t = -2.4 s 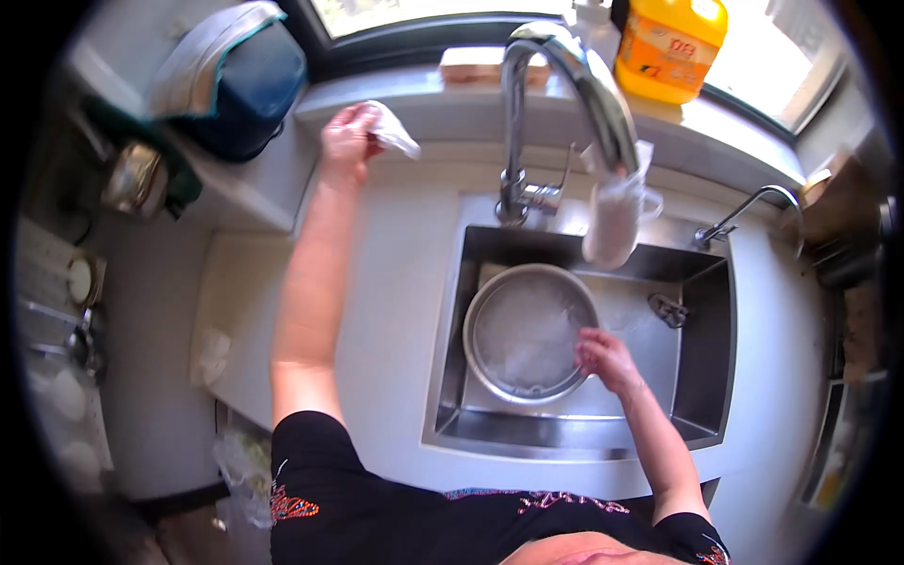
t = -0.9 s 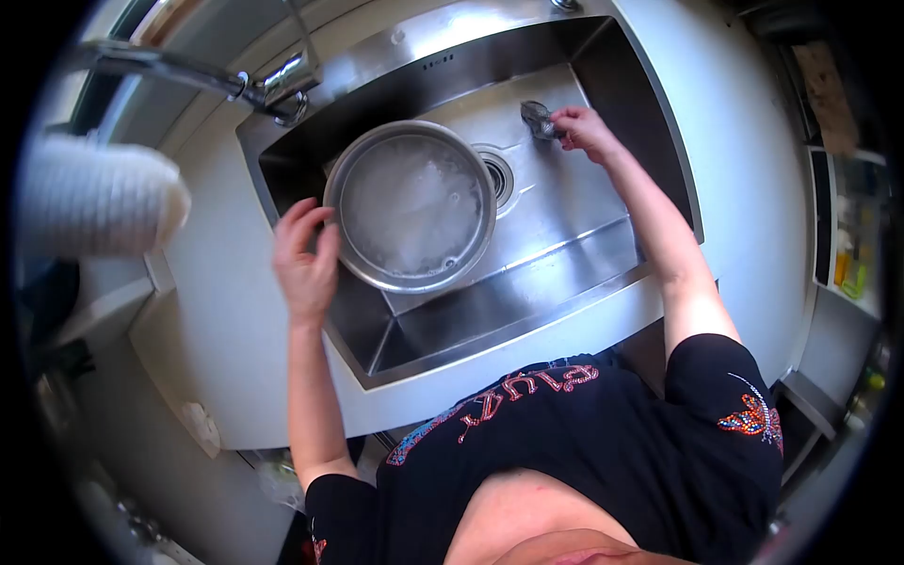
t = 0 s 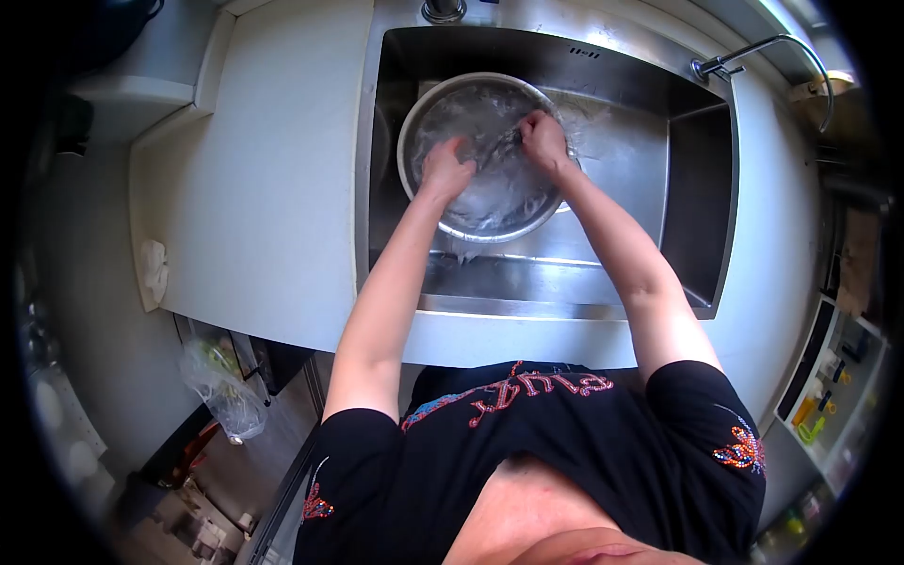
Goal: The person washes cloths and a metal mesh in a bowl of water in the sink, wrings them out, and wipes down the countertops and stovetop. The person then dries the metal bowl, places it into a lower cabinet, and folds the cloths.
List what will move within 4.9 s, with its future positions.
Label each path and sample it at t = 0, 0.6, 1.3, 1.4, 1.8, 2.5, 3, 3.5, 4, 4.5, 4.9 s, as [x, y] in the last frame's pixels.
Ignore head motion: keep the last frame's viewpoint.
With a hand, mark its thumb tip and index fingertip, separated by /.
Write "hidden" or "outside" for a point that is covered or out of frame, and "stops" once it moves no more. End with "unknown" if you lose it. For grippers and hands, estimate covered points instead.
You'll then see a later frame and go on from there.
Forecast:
gray metal mesh scrubber: [506, 140] [474, 158] [497, 138] [518, 134] [495, 113] [484, 131] [501, 134] [515, 136] [496, 148] [637, 257] [670, 149]
left hand: [470, 158]/[463, 139] [463, 152]/[459, 142] [449, 158]/[447, 153] [467, 157]/[459, 158] [497, 136]/[494, 134] [445, 130]/[439, 119] [458, 136]/[455, 122] [511, 146]/[510, 126] [475, 165]/[478, 153] [485, 182]/[488, 172] [484, 189]/[489, 179]
right hand: [522, 126]/[521, 126] [486, 160]/[484, 146] [546, 115]/[540, 111] [562, 101]/[554, 99] [494, 59]/[493, 46] [523, 114]/[522, 122] [549, 135]/[546, 123] [513, 125]/[509, 130] [513, 136]/[516, 133] [643, 238]/[650, 237] [682, 173]/[672, 177]

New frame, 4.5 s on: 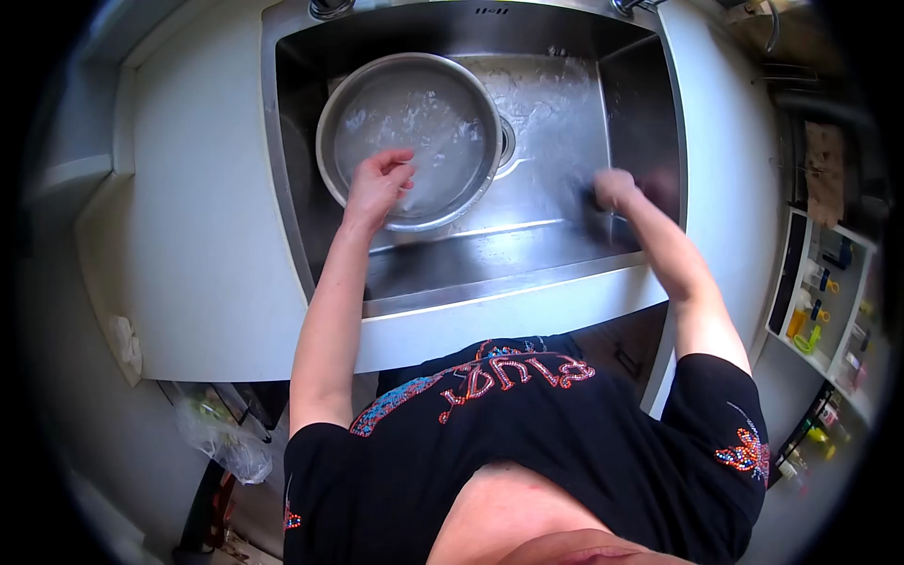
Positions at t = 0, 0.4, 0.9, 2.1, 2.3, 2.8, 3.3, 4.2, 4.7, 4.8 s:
gray metal mesh scrubber: [589, 206] [600, 91] [617, 85] [579, 159] [541, 171] [466, 151] [399, 130] hidden hidden hidden
left hand: [411, 169]/[413, 157] [412, 177]/[415, 164] [411, 179]/[414, 168] [448, 168]/[451, 153] [520, 157]/[519, 135] [451, 132]/[474, 136] [389, 134]/[393, 132] unknown
right hand: [592, 185]/[599, 183] [619, 114]/[609, 120] [644, 94]/[634, 96] [593, 155]/[587, 155] [567, 160]/[556, 149] [483, 184]/[470, 163] [522, 201]/[516, 198] [543, 212]/[538, 211] [451, 157]/[438, 127] [434, 167]/[415, 137]

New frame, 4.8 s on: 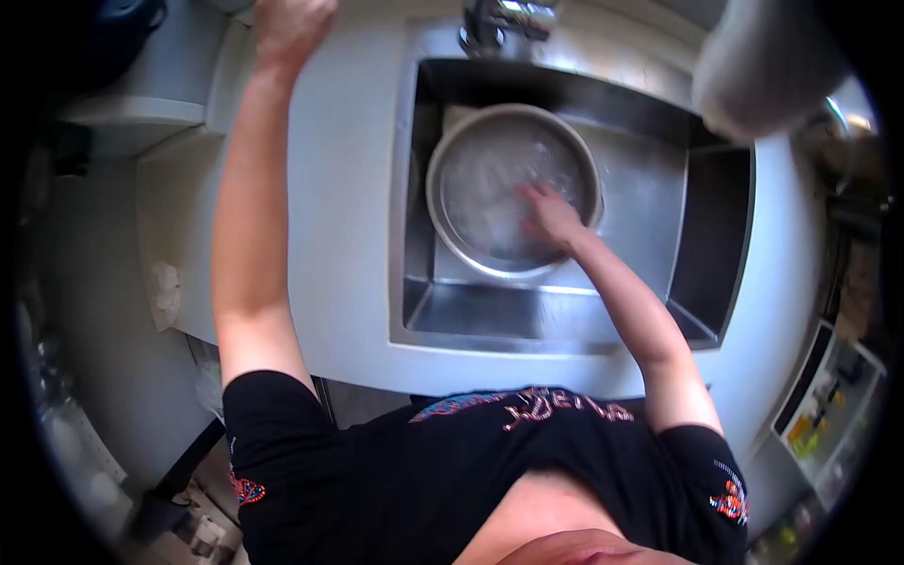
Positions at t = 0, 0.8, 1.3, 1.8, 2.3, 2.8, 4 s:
larger white cleaning cloth: [499, 201] [503, 202] [518, 214] [527, 224] [536, 225] [551, 207] [575, 222]
left hand: outside [492, 182]/[502, 180] [499, 187]/[493, 186] [505, 236]/[507, 227] [541, 238]/[537, 220] [533, 200]/[530, 189] [533, 236]/[533, 223]
right hand: [532, 223]/[522, 190] [507, 171]/[514, 168] [527, 180]/[524, 180] [556, 180]/[555, 164] [560, 195]/[560, 172] [587, 182]/[585, 156] [642, 169]/[634, 164]

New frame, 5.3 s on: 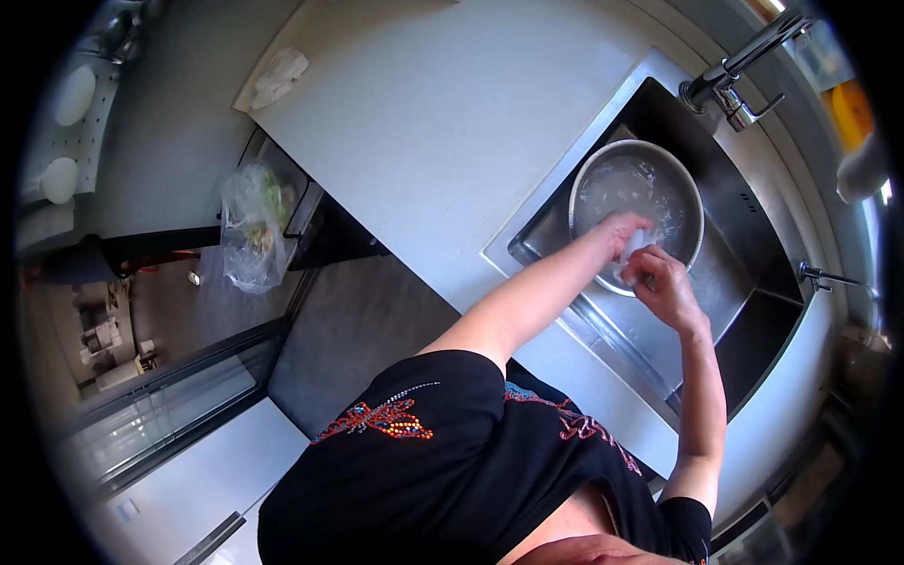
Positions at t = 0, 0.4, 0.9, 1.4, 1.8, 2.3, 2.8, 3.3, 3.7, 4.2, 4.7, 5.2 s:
larger white cleaning cloth: [637, 251] [669, 245] [648, 238] [692, 262] [674, 257] [655, 251] [683, 254] [707, 371] [703, 443] [701, 425] [706, 397] [679, 414]
left hand: [647, 211]/[655, 228] [681, 230]/[684, 238] [657, 255]/[654, 255] [705, 260]/[699, 278] [673, 279]/[670, 275] [654, 276]/[638, 241] [679, 231]/[670, 226] [711, 366]/[723, 346] [713, 447]/[723, 429] [704, 441]/[724, 418] [700, 388]/[711, 371] [694, 409]/[706, 400]
right hand: [640, 282]/[632, 270] [683, 219]/[663, 203] [661, 186]/[655, 202] [742, 236]/[717, 221] [690, 198]/[682, 221] [664, 250]/[654, 257] [685, 307]/[689, 299] [721, 396]/[711, 381] [710, 464]/[707, 445] [720, 431]/[728, 426] [719, 415]/[723, 410] [695, 418]/[713, 409]

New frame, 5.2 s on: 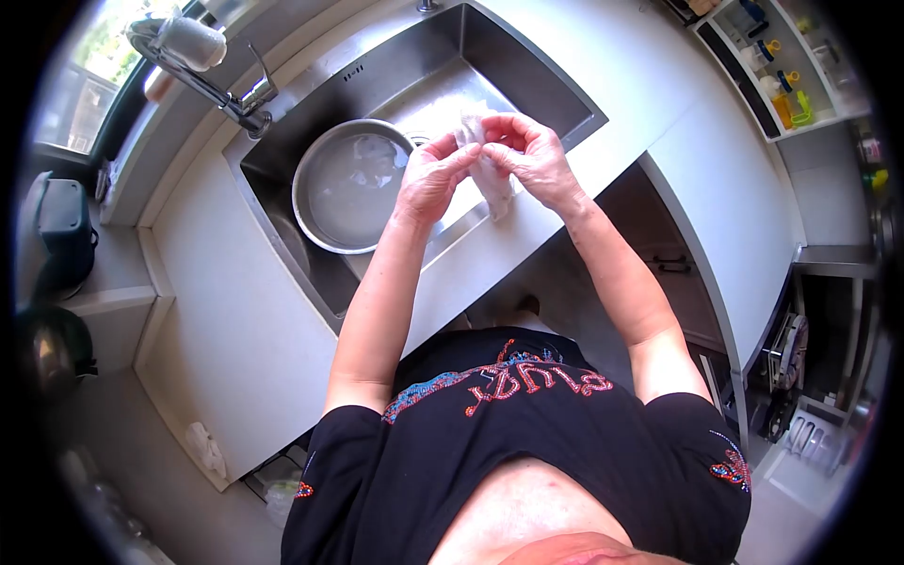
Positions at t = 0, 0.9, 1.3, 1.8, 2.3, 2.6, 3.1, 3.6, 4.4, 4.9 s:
larger white cleaning cloth: [484, 164] [558, 159] [555, 166] [709, 196] [744, 260] [708, 193] [656, 155] [753, 282] [784, 270] [779, 259]
left hand: [475, 148]/[480, 130] [529, 164]/[530, 126] [493, 185]/[509, 144] [702, 178]/[694, 139] [691, 244]/[691, 235] [678, 223]/[676, 213] [617, 165]/[621, 156] [750, 294]/[759, 284] [784, 280]/[789, 267] [778, 269]/[782, 254]
right hand: [485, 145]/[480, 123] [593, 159]/[588, 136] [589, 165]/[586, 127] [736, 201]/[738, 182] [747, 253]/[760, 254] [694, 181]/[705, 173] [660, 145]/[651, 136] [739, 294]/[747, 280] [752, 360]/[758, 353] [760, 409]/[760, 405]

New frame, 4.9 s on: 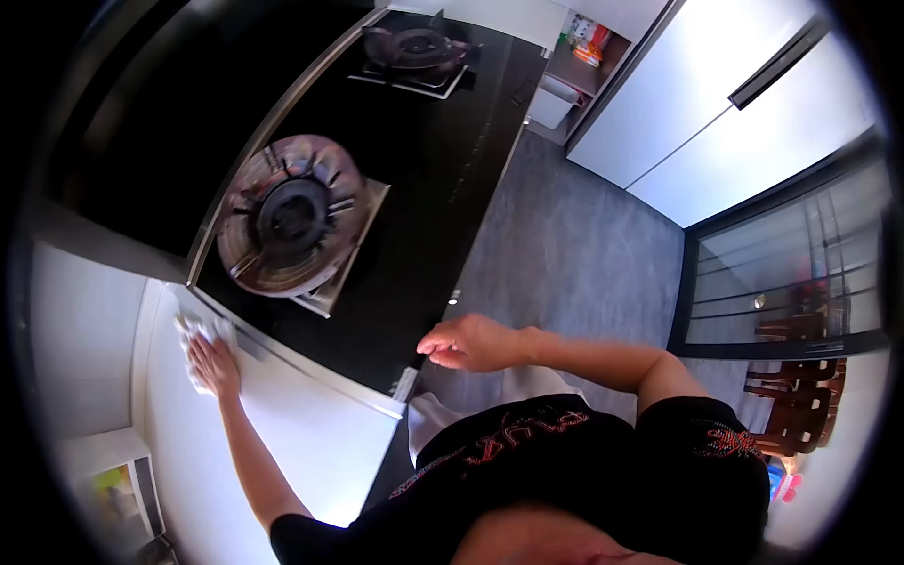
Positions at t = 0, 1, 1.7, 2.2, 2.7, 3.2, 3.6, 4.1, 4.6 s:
larger white cleaning cloth: [205, 347] [512, 88] [514, 1] [531, 4] [412, 3] [432, 4] [547, 38] [520, 105] [408, 448]
left hand: [216, 340]/[196, 336] [541, 92]/[521, 73] [535, 0]/outside [553, 7]/[544, 1] outside outside [561, 37]/[551, 23] [532, 116]/[518, 89] [410, 437]/[405, 434]
right hand: [435, 358]/[425, 349] [607, 98]/[601, 100] [584, 36]/[580, 40] outside [546, 4]/outside [546, 2]/outside [543, 7]/[535, 2] [542, 6]/[534, 1] [556, 47]/[550, 46]

